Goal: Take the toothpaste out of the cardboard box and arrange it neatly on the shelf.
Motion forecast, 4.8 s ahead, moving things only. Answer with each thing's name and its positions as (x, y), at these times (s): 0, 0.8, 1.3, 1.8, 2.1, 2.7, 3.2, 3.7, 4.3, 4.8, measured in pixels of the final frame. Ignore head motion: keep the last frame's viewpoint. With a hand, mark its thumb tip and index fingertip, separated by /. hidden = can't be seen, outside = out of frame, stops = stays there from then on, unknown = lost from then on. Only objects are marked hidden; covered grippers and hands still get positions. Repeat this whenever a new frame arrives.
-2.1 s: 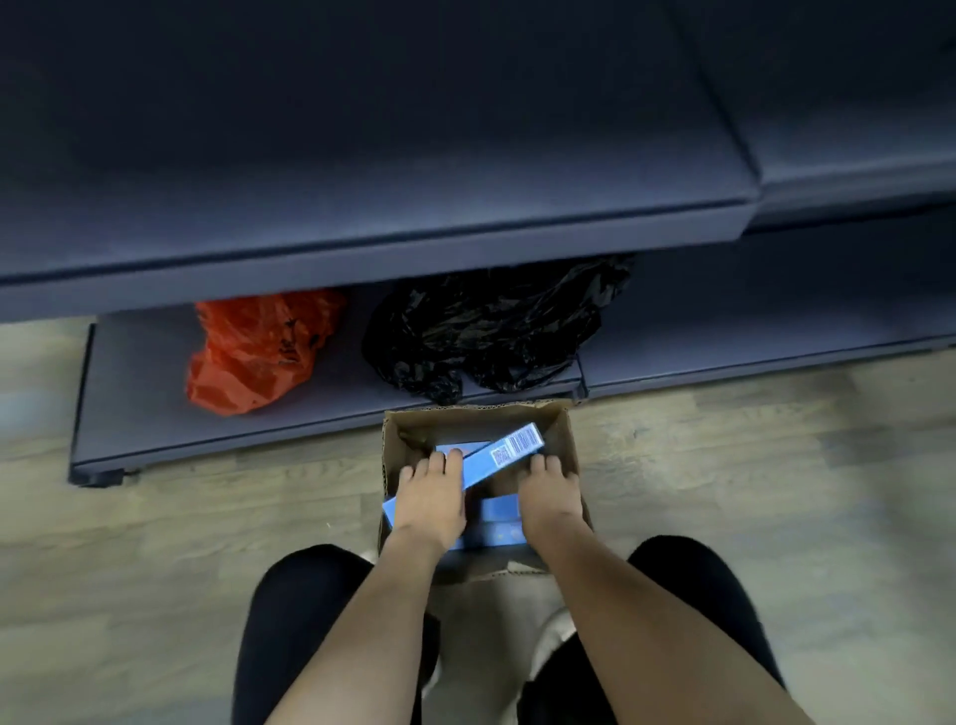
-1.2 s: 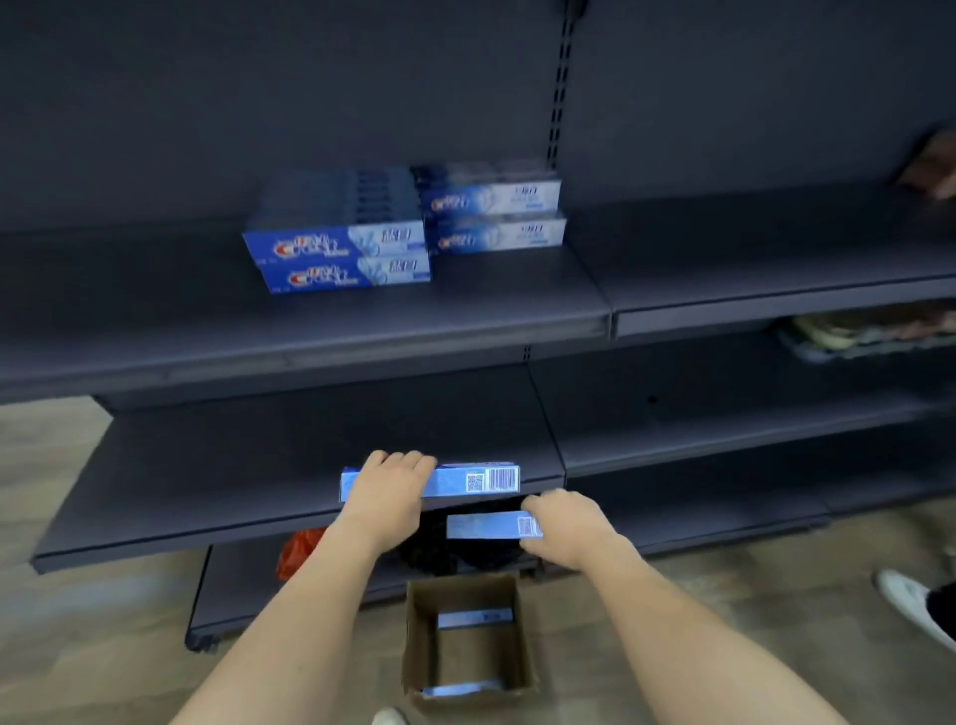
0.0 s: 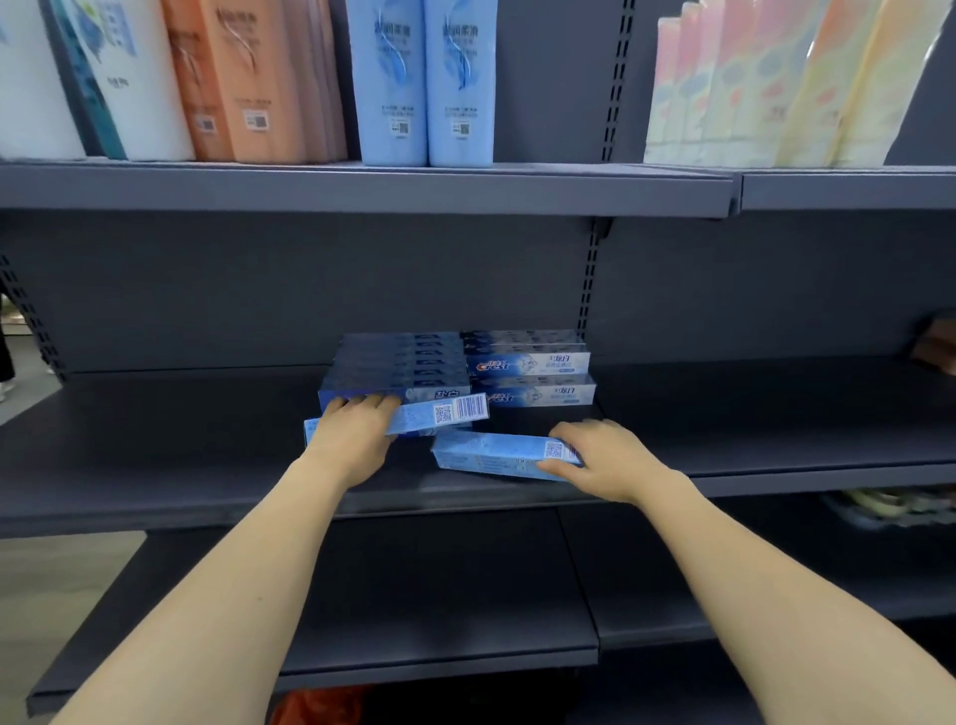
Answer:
blue Crest toothpaste box: (397, 419) (389, 441) (378, 455) (379, 458) (380, 458) (384, 445) (394, 454) (398, 443) stops
blue Crest toothpaste box: (508, 454) (530, 439) (529, 436) (537, 452) (541, 452) (550, 438) (549, 446) (547, 447) (536, 436) (405, 413)
left hand: (393, 423)/(396, 393) (379, 450)/(385, 429) (394, 454)/(388, 422) (386, 460)/(385, 425) (403, 467)/(403, 418) (395, 456)/(394, 422) (406, 463)/(413, 434) (403, 439)/(413, 422) (401, 432)/(416, 392) (365, 454)/(371, 414)
right hand: (539, 457)/(549, 443) (562, 430)/(557, 410) (564, 438)/(564, 411) (569, 453)/(569, 443) (590, 386)/(571, 367) (553, 455)/(560, 420) (561, 452)/(558, 413) (559, 453)/(556, 417) (551, 441)/(542, 409) (425, 411)/(418, 376)

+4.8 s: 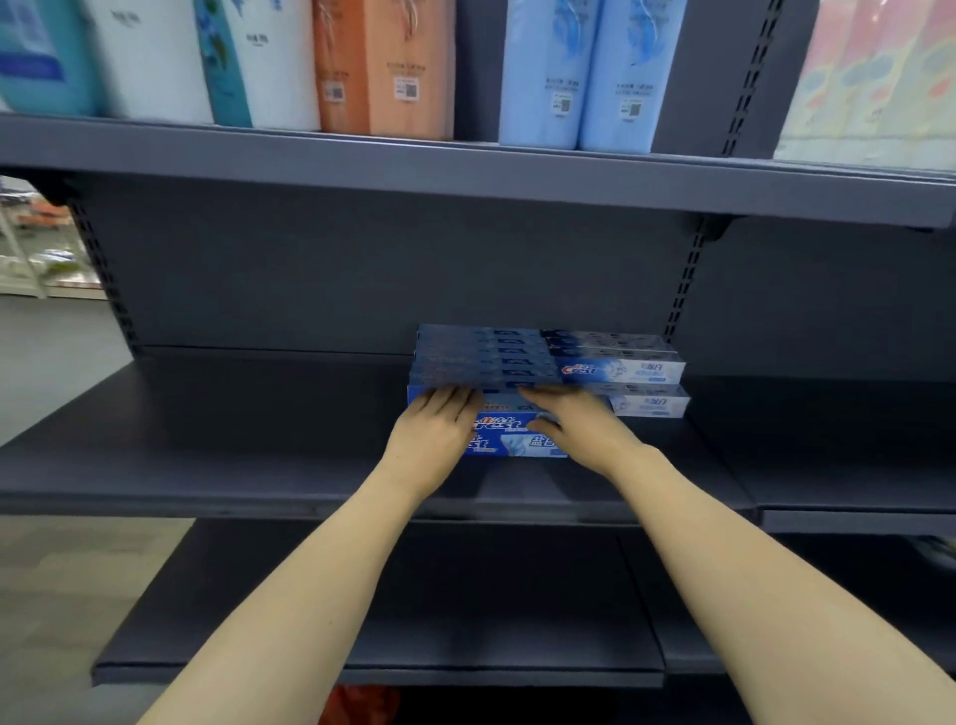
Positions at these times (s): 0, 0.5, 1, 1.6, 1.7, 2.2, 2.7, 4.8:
blue Crest toothpaste box: (503, 417) (492, 416) (481, 413) (476, 411) (483, 414) stops
left hand: (456, 456)/(465, 414) (448, 456)/(445, 404) (454, 430)/(437, 396) (454, 434)/(445, 375) (457, 465)/(451, 404) (531, 684)/(544, 627) outside unknown
right hand: (527, 417)/(517, 378) (507, 419)/(499, 380) (497, 430)/(493, 394) (492, 428)/(498, 373) (502, 452)/(513, 401) (583, 682)/(584, 639) outside unknown

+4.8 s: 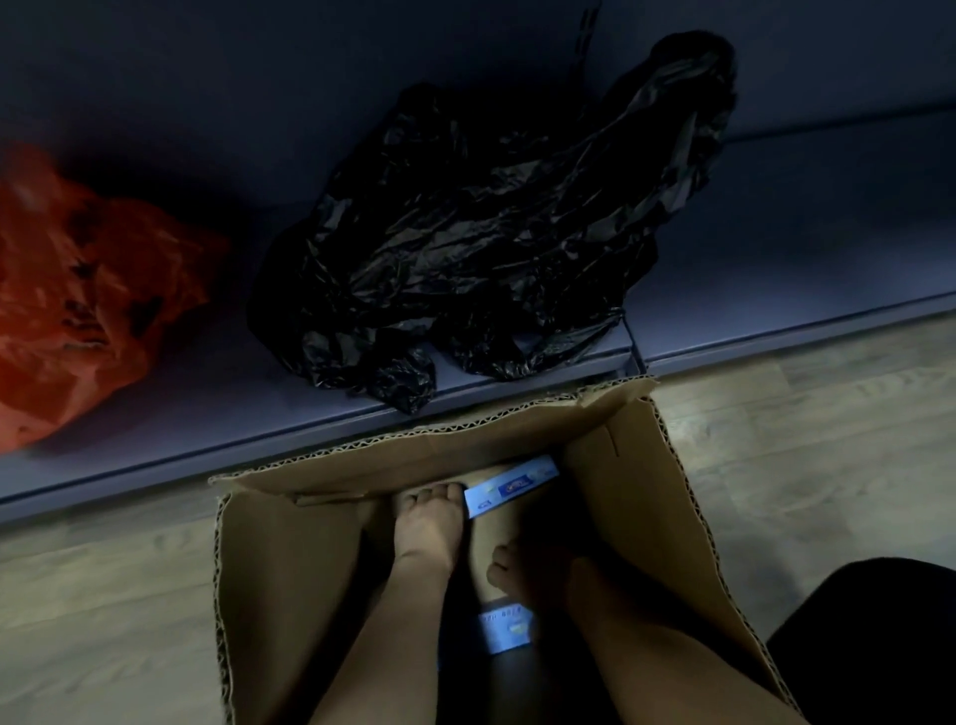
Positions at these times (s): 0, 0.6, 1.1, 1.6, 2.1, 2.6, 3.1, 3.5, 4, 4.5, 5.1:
blue Crest toothpaste box: hidden (486, 505) (477, 528) hidden hidden hidden hidden hidden hidden hidden hidden

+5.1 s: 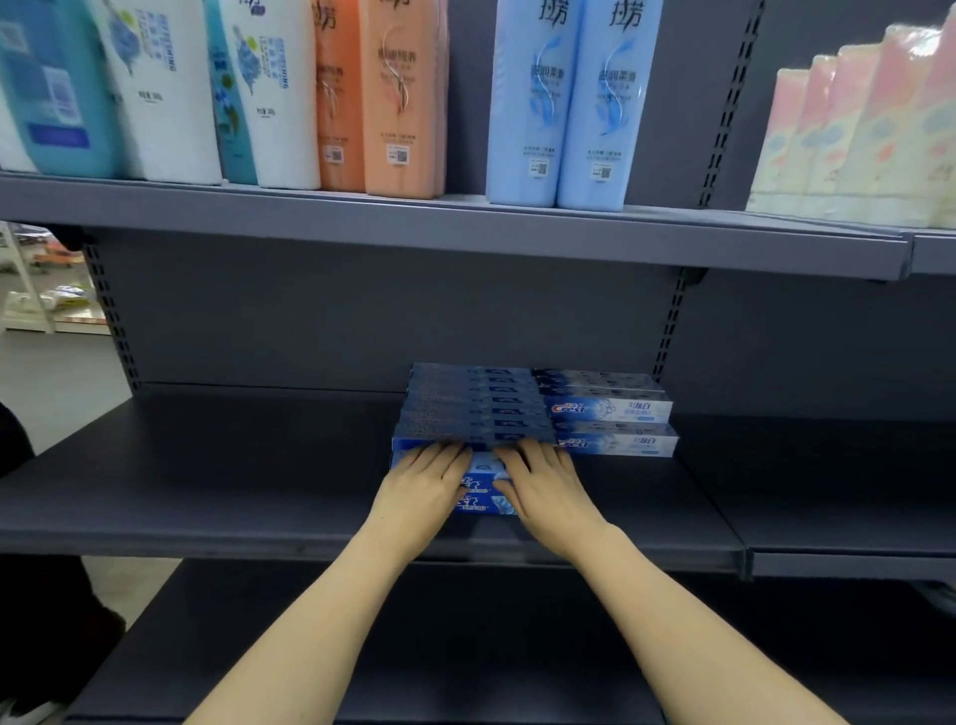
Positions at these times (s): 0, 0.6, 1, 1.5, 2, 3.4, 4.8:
left hand: (455, 516)/(459, 466) (452, 502)/(452, 453) (475, 523)/(455, 448) (491, 524)/(469, 451) (505, 485)/(487, 415) (466, 485)/(436, 390) (469, 489)/(464, 398)
right hand: (502, 484)/(510, 473) (499, 475)/(502, 457) (536, 508)/(579, 430) (528, 509)/(560, 454) (533, 506)/(557, 457) (487, 496)/(487, 402) (480, 496)/(485, 401)

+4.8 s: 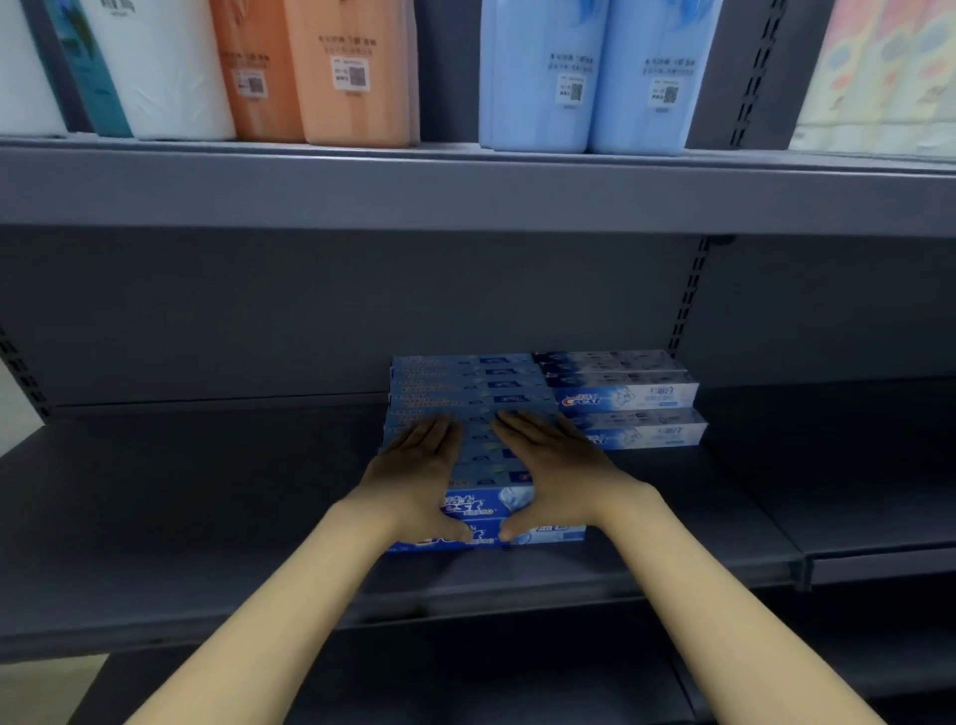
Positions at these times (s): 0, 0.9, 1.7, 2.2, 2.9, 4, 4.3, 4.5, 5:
left hand: (481, 522)/(463, 405) (496, 524)/(465, 407) (453, 514)/(397, 404) (452, 512)/(403, 407) (472, 406)/(423, 375) (472, 401)/(419, 371) (450, 378)/(398, 357) (460, 378)/(400, 357) (463, 385)/(404, 361)
right hand: (495, 530)/(489, 408) (525, 524)/(540, 399) (537, 523)/(563, 398) (538, 523)/(560, 402) (504, 408)/(527, 377) (508, 402)/(521, 375) (502, 384)/(523, 360) stops

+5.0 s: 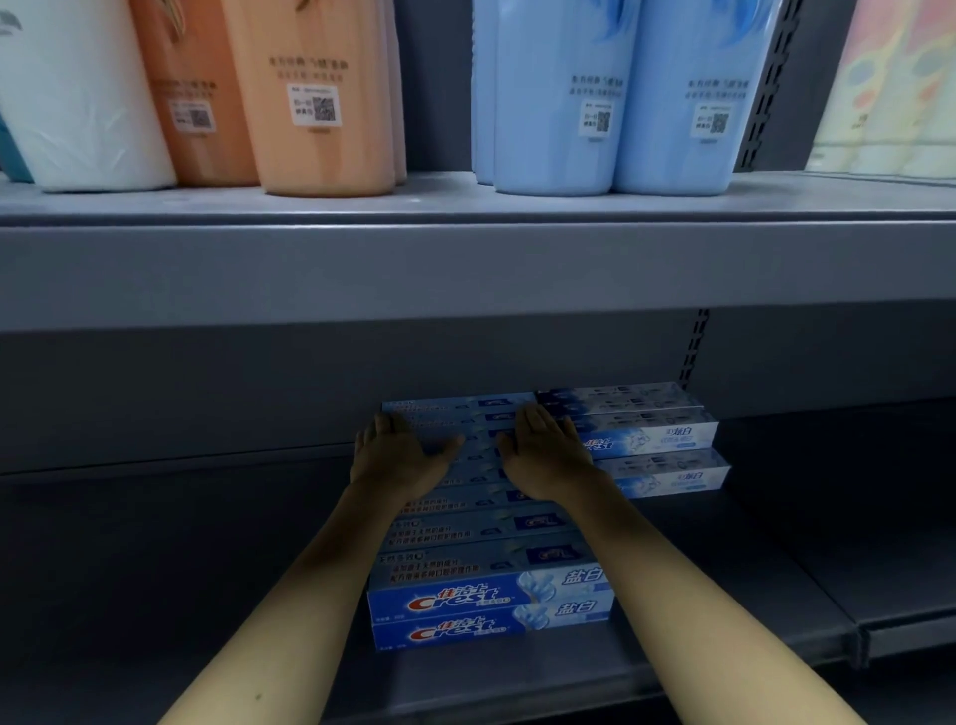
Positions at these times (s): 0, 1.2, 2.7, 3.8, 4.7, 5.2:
left hand: (462, 437)/(394, 408) (591, 431)/(530, 375) (641, 439)/(603, 378) (633, 543)/(536, 435) (603, 506)/(540, 426) (588, 493)/(542, 428)
right hand: (501, 434)/(521, 400) (584, 431)/(605, 379) (669, 447)/(678, 371) (617, 493)/(605, 439) (573, 590)/(586, 469) (571, 589)/(590, 468)

